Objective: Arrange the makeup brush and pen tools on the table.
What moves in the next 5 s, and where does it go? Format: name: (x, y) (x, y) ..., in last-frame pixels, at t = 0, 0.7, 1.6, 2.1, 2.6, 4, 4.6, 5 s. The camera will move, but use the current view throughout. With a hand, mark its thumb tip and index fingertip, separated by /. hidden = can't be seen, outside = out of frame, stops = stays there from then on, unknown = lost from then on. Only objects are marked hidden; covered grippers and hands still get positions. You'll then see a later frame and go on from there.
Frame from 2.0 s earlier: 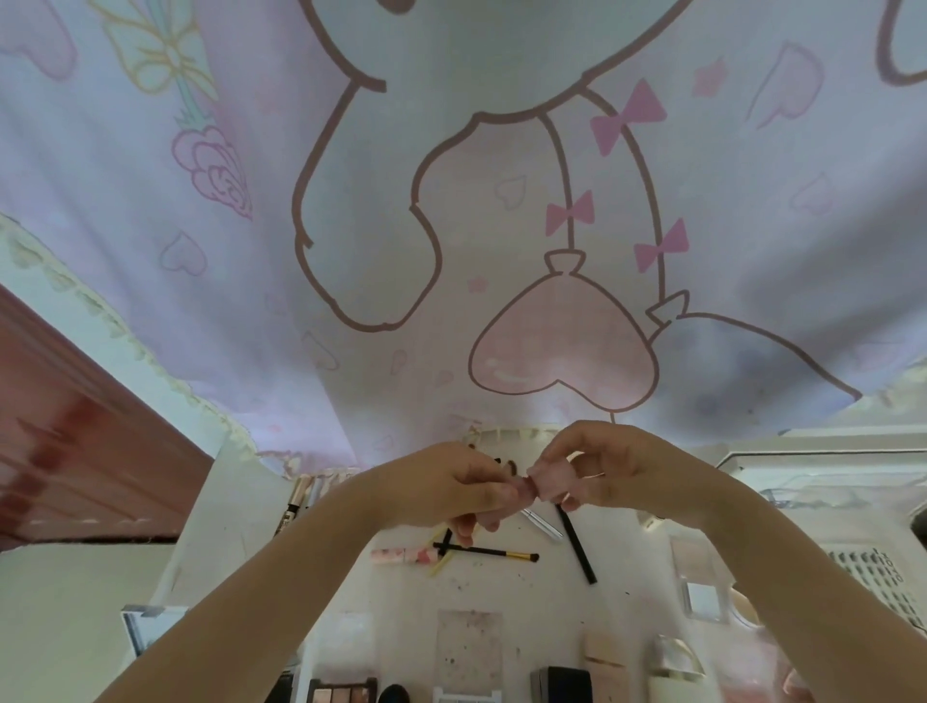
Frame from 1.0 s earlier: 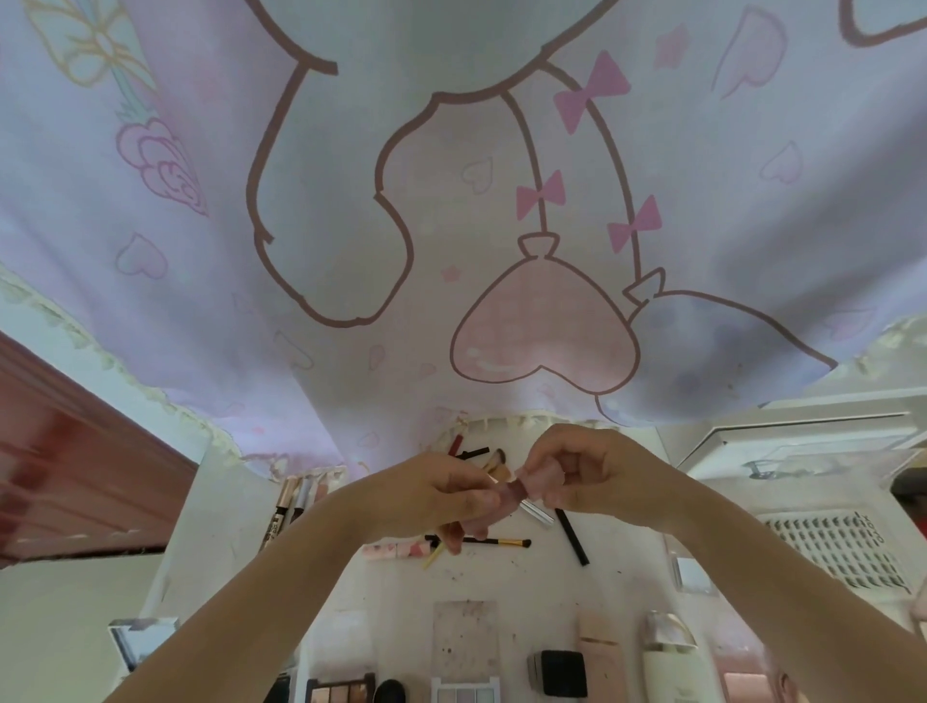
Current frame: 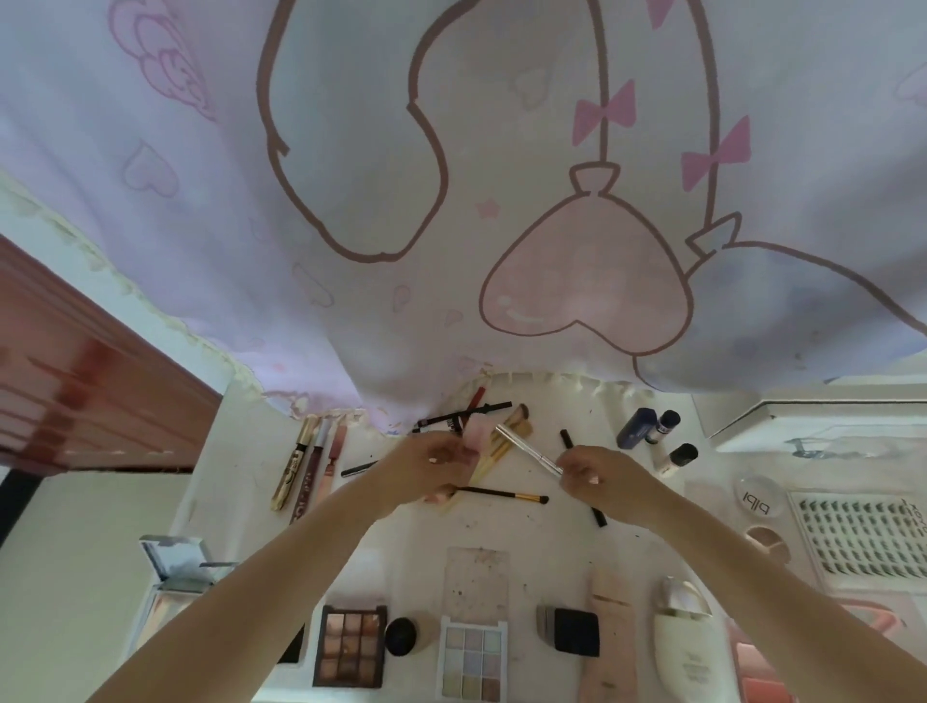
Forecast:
small pink bottle: (472, 441) (419, 437) (642, 455) (645, 460) stops
silver makeup pen: (529, 451) (529, 451) (529, 451) (529, 451) (528, 454) (533, 439) (483, 429) (392, 445)
left hand: (474, 471)/(480, 459) (426, 462)/(427, 449) (641, 474)/(629, 465) (623, 471)/(622, 458) (481, 468)/(491, 449) (518, 436)/(496, 460) (472, 423)/(460, 449) (387, 440)/(392, 462)
right hand: (557, 476)/(548, 464) (514, 489)/(517, 438) (625, 534)/(617, 520) (628, 538)/(620, 521) (556, 468)/(557, 461) (546, 408)/(556, 438) (502, 407)/(490, 402) (477, 435)/(466, 430)

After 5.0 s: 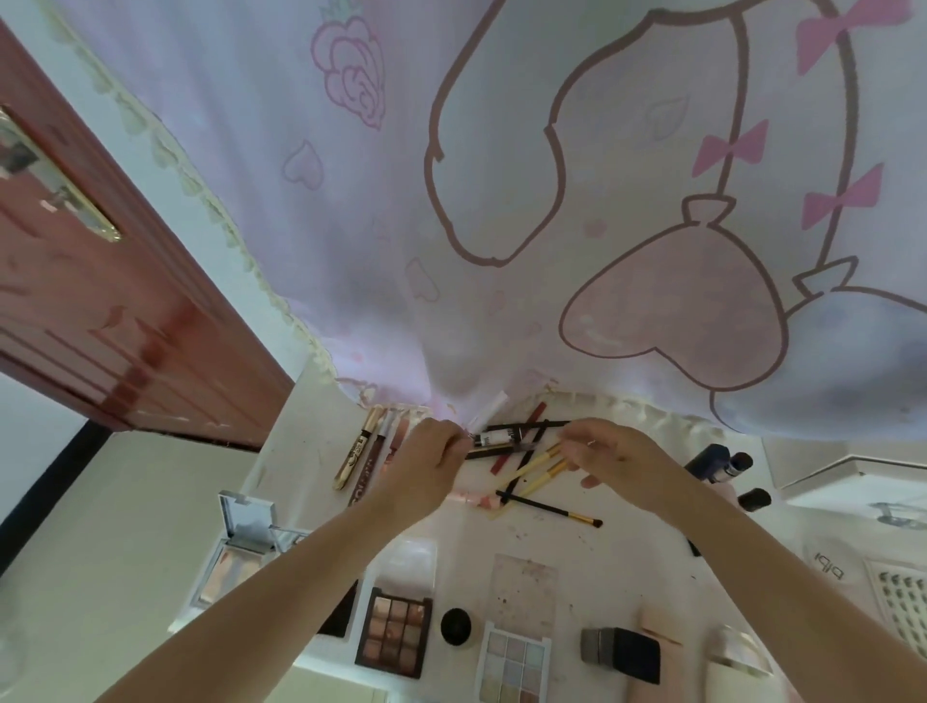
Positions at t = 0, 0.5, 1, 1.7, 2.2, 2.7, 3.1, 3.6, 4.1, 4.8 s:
silver makeup pen: (472, 438) (401, 451) (404, 447) (397, 467) stops
pink lip gloss tube: (471, 499) (471, 499) (471, 499) (509, 493) (567, 447) (596, 450) (591, 473) (602, 493) (580, 484) (651, 483)
left hand: (465, 433)/(468, 455) (397, 464)/(383, 474) (406, 461)/(394, 445) (501, 488)/(506, 483) (532, 446)/(529, 457) (573, 445)/(573, 453) (569, 471)/(570, 481) (604, 501)/(608, 498) (579, 480)/(572, 490) (640, 484)/(624, 481)
right hand: (556, 441)/(546, 434) (554, 551)/(561, 478) (560, 547)/(559, 479) (514, 494)/(516, 494) (614, 447)/(597, 451) (641, 453)/(631, 458) (627, 474)/(619, 482) (616, 489)/(602, 482) (628, 505)/(606, 492) (661, 562)/(651, 561)

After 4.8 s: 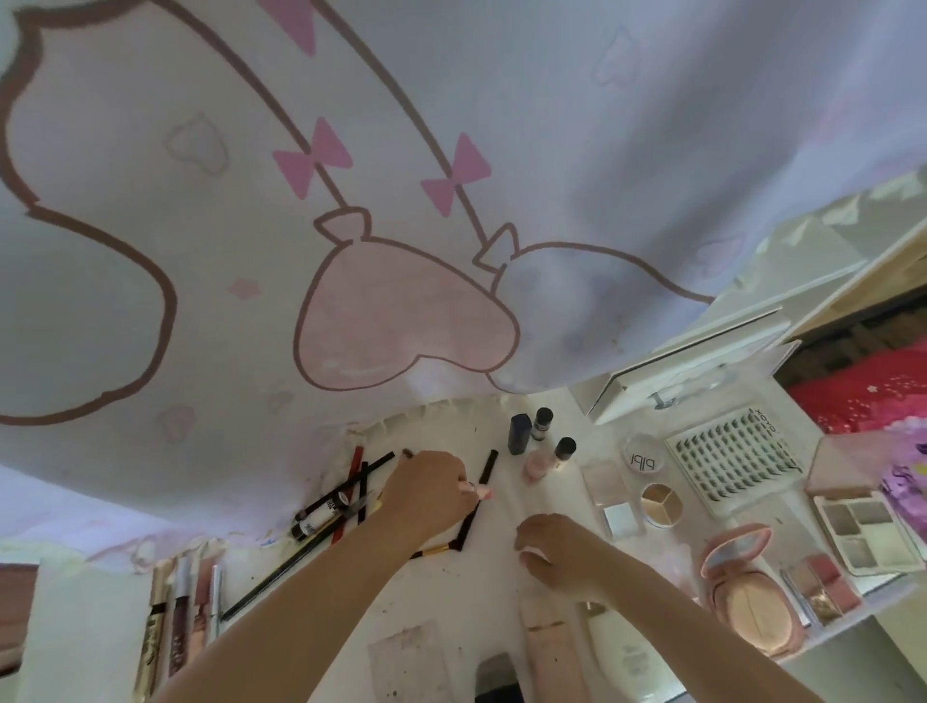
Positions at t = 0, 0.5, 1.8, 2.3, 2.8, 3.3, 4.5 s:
pink lip gloss tube: (472, 490) (485, 433) (507, 414) stops
thick black makeup pen: (477, 500) (477, 500) (477, 500) (470, 521) (391, 587) (258, 699) (147, 646)
left hand: (470, 486)/(448, 501) (493, 425)/(465, 441) (456, 428)/(458, 411) (409, 540)/(416, 517) (412, 532)/(388, 548) (329, 593)/(315, 583) (210, 639)/(208, 636)
right hand: (518, 548)/(515, 545) (543, 535)/(546, 513) (546, 539)/(549, 518) (491, 540)/(495, 544) (467, 513)/(458, 521) (383, 533)/(350, 561) (236, 569)/(221, 579)

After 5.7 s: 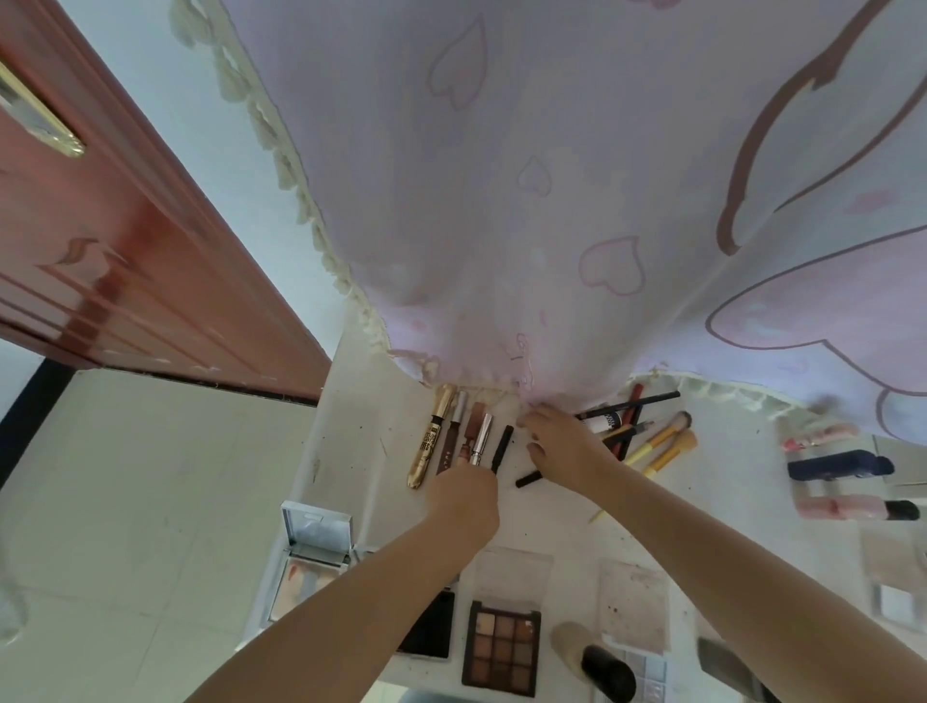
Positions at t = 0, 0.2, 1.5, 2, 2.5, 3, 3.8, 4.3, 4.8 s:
long black eyebrow pencil: (579, 455) (574, 463) outside hidden outside outside (571, 405) (522, 428) (517, 443)
left hand: (478, 485)/(472, 477) (484, 484)/(478, 476) (836, 276)/(779, 238) outside outside outside (541, 404)/(533, 413) (501, 453)/(496, 452) (496, 464)/(491, 465)
right hand: (529, 437)/(514, 421) (575, 451)/(562, 441) outside outside outside outside (610, 376)/(600, 379) (532, 398)/(520, 403) (539, 424)/(529, 422)

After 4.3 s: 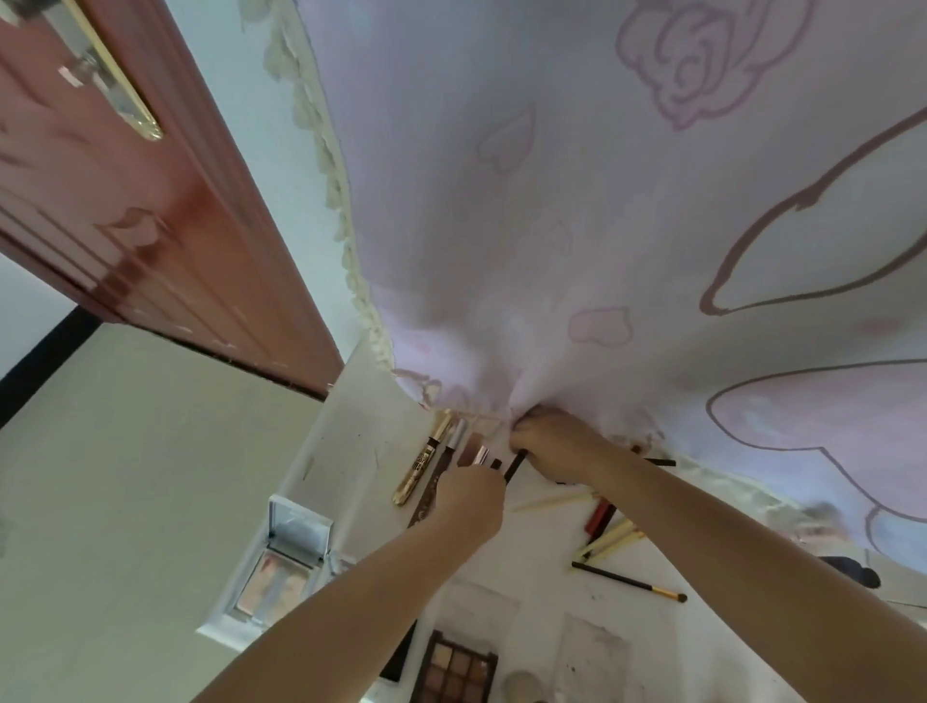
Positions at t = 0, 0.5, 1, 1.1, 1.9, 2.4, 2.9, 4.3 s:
long black eyebrow pencil: (511, 470) (503, 483) (506, 478) (510, 474) (522, 536) (537, 614) stops
white stick with black ends: (589, 491) (585, 485) (580, 479) (578, 480) (910, 571) (890, 503) outside (920, 585)
left hand: (487, 490)/(482, 487) (480, 500)/(475, 499) (488, 501)/(479, 502) (493, 493)/(481, 494) (761, 416)/(783, 477) (827, 416)/(846, 452) (871, 528)/(815, 507) (836, 524)/(802, 568)
right hand: (526, 442)/(514, 444) (529, 469)/(520, 464) (588, 482)/(581, 464) (586, 481)/(578, 461) (890, 516)/(876, 557) outside/(912, 530) (901, 441)/(924, 557) (865, 524)/(917, 516)

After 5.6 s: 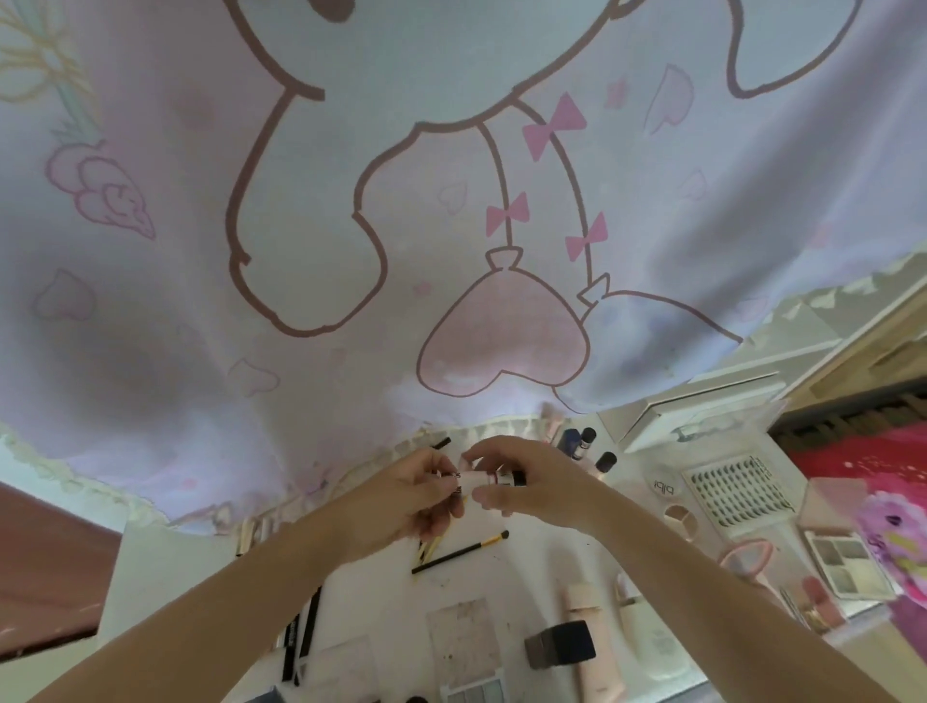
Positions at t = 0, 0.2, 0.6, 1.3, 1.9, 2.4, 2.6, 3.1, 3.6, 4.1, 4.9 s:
white stick with black ends: (485, 480) (515, 478) (602, 516) (613, 506) stops
slim black eyeliner pencil: (436, 445) (436, 445) (436, 445) (436, 445) (436, 445) (403, 459) (415, 441) (401, 445) (369, 465) (388, 468) (331, 561)
left hand: (452, 481)/(455, 484) (486, 473)/(482, 477) (442, 523)/(441, 531) (413, 536)/(406, 544) (396, 529)/(390, 520) (389, 516)/(380, 527) (401, 496)/(394, 491) (387, 455)/(379, 461) (349, 471)/(324, 503) (356, 483)/(328, 523) (339, 575)/(324, 590)
right hand: (466, 491)/(454, 464) (509, 478)/(503, 477) (602, 515)/(605, 508) (610, 501)/(624, 485) (454, 485)/(441, 481) (445, 450)/(437, 442) (447, 437)/(445, 439) (424, 448)/(422, 456) (467, 425)/(456, 421) (433, 440)/(419, 435) (351, 518)/(339, 518)

